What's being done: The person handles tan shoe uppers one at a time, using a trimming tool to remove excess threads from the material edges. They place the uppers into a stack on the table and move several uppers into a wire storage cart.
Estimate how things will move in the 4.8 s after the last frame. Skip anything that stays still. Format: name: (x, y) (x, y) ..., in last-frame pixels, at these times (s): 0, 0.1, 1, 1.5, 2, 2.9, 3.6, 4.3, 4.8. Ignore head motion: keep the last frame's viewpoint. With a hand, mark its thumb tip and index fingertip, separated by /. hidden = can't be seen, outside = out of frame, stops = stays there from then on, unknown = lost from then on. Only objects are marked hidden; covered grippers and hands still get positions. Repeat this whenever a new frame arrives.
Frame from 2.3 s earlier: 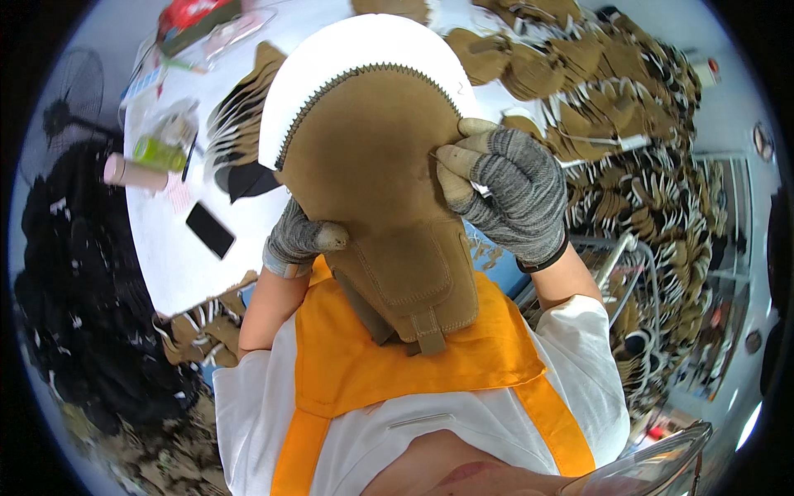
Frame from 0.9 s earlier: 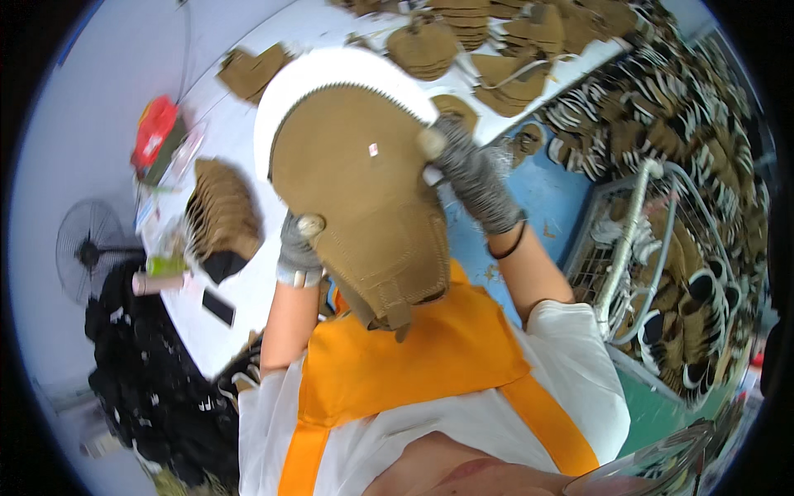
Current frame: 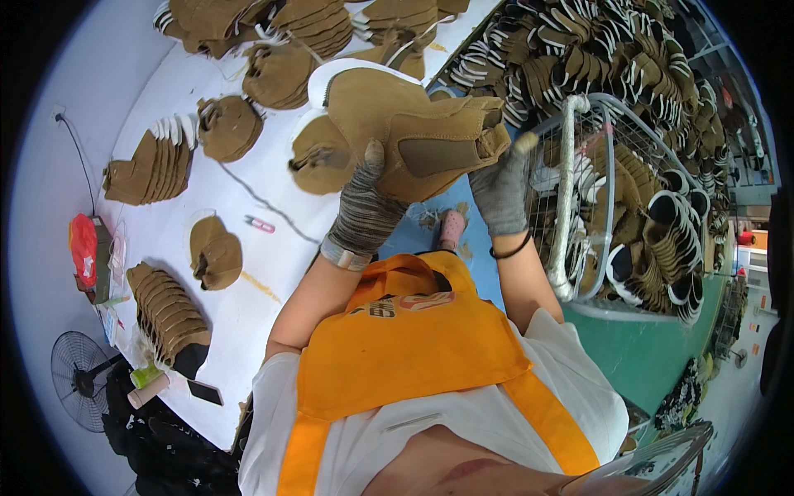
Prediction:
tan shoe upper with white toe edge: (403, 130) (451, 105) (546, 2) outside outside outside outside outside outside
tan shoe upper with white toe edge: (401, 17) (401, 17) (401, 17) (401, 17) (401, 17) (401, 12) (410, 2) (406, 6) (398, 4)
left hand: (369, 144)/(397, 127) (424, 119)/(446, 105) (495, 54)/(496, 52) (461, 1)/outside outside (408, 0)/outside outside outside outside
right hand: (525, 136)/(481, 116) (529, 145)/(512, 112) (544, 24)/(552, 23) outside outside outside outside outside outside

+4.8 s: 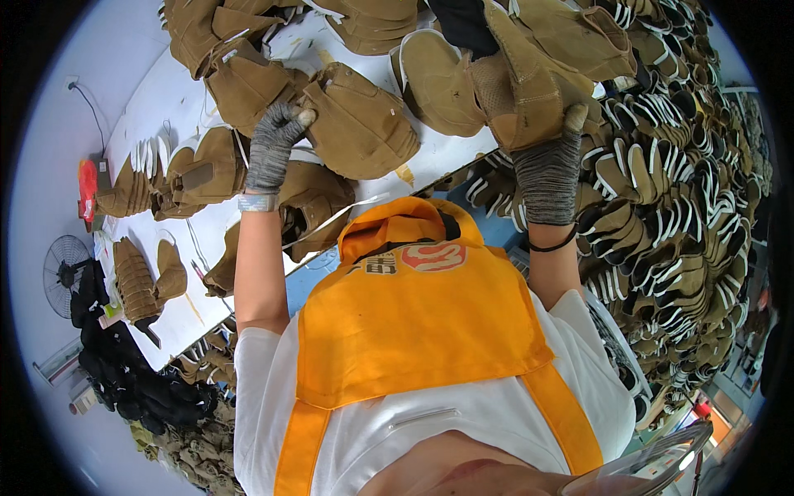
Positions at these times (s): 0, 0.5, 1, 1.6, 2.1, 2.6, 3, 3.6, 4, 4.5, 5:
tan shoe upper with white toe edge: (521, 77) (526, 87) (509, 83) (402, 62) (364, 90) (333, 98) (337, 90) (351, 119) (341, 120) (345, 132) (358, 121)
tan shoe upper with white toe edge: (355, 119) (288, 89) (322, 100) (337, 109) (369, 163) (367, 155) (367, 155) hidden hidden hidden hidden
left hand: (310, 118)/(303, 118) (236, 103)/(237, 108) (270, 115)/(263, 110) (353, 154)/(313, 113) (338, 141)/(325, 122) (334, 122)/(342, 117) (329, 131)/(328, 110) (251, 126)/(252, 107) (278, 214)/(268, 199) (308, 204)/(283, 178) (363, 185)/(350, 115)
right hand: (582, 111)/(546, 90) (581, 118)/(546, 98) (565, 111)/(540, 90) (453, 72)/(461, 48) (391, 139)/(444, 70) (340, 134)/(383, 48) (335, 98)/(379, 28) (358, 116)/(377, 63) (356, 136)/(380, 75) (373, 178)/(402, 110) (374, 177)/(398, 116)

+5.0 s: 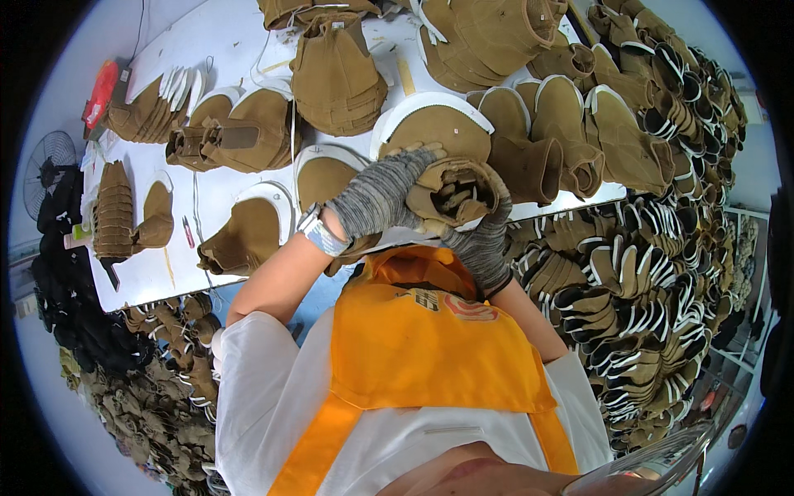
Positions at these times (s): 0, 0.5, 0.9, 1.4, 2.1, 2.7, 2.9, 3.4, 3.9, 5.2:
tan shoe upper with white toe edge: (440, 161) (432, 148) (429, 142) (409, 160) (404, 175) (514, 127) (516, 142) (397, 179) (373, 181) (314, 324)
left hand: (422, 223)/(436, 152) (414, 211)/(413, 141) (416, 191)/(420, 133) (395, 212)/(393, 166) (408, 191)/(394, 138) (409, 193)/(389, 147) (405, 195)/(393, 161) (337, 154)/(330, 133) (317, 243)/(316, 222) (345, 411)/(353, 396)
right hand: (434, 220)/(479, 173) (419, 202)/(469, 144) (427, 171)/(469, 113) (432, 184)/(483, 126) (436, 150)/(444, 139) (614, 122)/(607, 115) (621, 132)/(614, 121) (432, 153)/(446, 124) (426, 153)/(442, 121) (298, 404)/(295, 389)

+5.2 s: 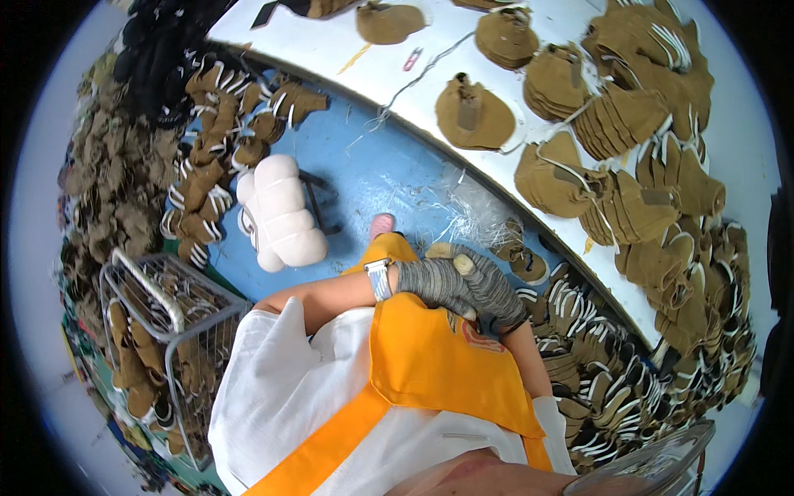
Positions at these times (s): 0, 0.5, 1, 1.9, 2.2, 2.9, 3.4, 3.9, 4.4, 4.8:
tan shoe upper with white toe edge: hidden (245, 219) (245, 219) (245, 219) (245, 219) (244, 222) (246, 222) (222, 212) (223, 231) (245, 276)
left hand: (467, 315)/(475, 308) (272, 206)/(283, 184) (196, 170)/(193, 157) (266, 181)/(266, 181) (265, 195)/(269, 198) (254, 233)/(258, 236) (260, 239)/(267, 239) (262, 235)/(267, 236) (222, 248)/(225, 235) (234, 270)/(243, 275)
right hand: (454, 264)/(439, 252) (255, 219)/(246, 201) (170, 163)/(163, 162) (218, 141)/(227, 139) (205, 161)/(207, 164) (254, 209)/(251, 216) (244, 211)/(242, 212) (208, 199)/(205, 198) (206, 209)/(201, 210) (246, 195)/(242, 196)

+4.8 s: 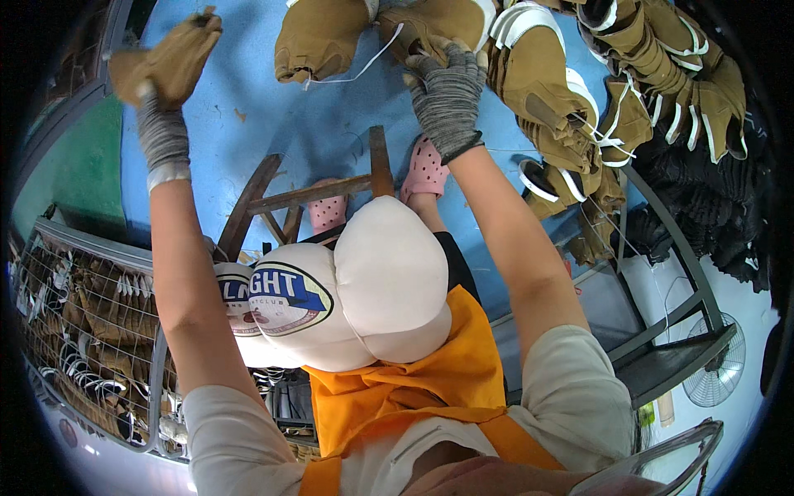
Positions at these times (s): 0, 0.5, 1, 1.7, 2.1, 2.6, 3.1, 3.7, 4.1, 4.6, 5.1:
tan shoe upper with white toe edge: (164, 64) (225, 56) (239, 54) (241, 49) (237, 35) (431, 466) outside outside (457, 480) (514, 481) (508, 483)
tan shoe upper with white toe edge: (440, 27) (437, 37) (456, 59) (591, 168) (564, 224) outside outside outside outside (447, 488) (453, 470)
left hand: (147, 81)/(160, 69) (286, 34)/(274, 22) (360, 13)/(370, 21) (239, 75)/(218, 69) (230, 70)/(221, 55) outside outside outside outside/(472, 490) outside/(519, 485) outside/(518, 490)
right hand: (408, 77)/(410, 57) (444, 64)/(439, 49) (492, 81)/(506, 68) (620, 233)/(635, 217) (595, 284)/(620, 263) outside outside outside outside (435, 491)/(442, 493) (442, 474)/(449, 473)

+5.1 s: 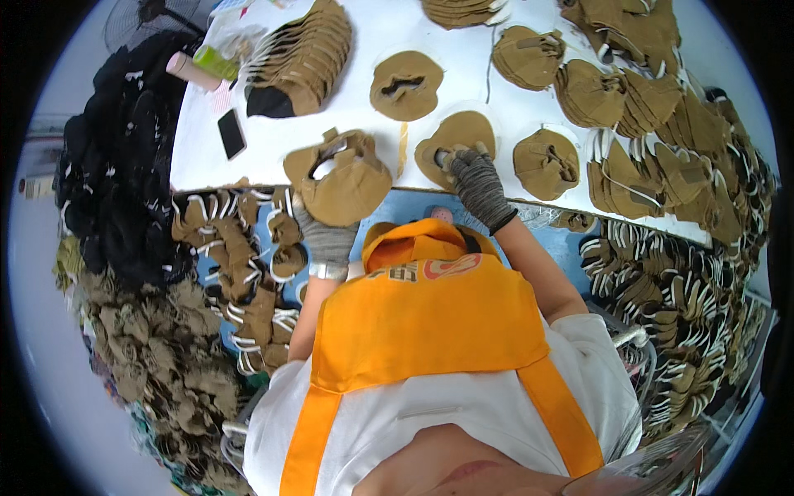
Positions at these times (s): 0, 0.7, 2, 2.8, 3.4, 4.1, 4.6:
tan shoe upper with white toe edge: (339, 177) (368, 149) (304, 173) (296, 198) (358, 152) (645, 193) (685, 201)
tan shoe upper with white toe edge: (455, 146) (464, 149) (461, 133) (413, 76) stops
left hand: (292, 196)/(324, 171) (314, 161)/(349, 135) (263, 201)/(287, 164) (258, 231)/(278, 198) (319, 156)/(365, 128) (624, 221)/(624, 184) (672, 222)/(660, 206)
right hand: (453, 176)/(449, 165) (444, 159)/(443, 140) (477, 168)/(481, 143) (411, 92)/(418, 78) (427, 152)/(439, 94) (630, 255)/(677, 203) (698, 231)/(700, 197)

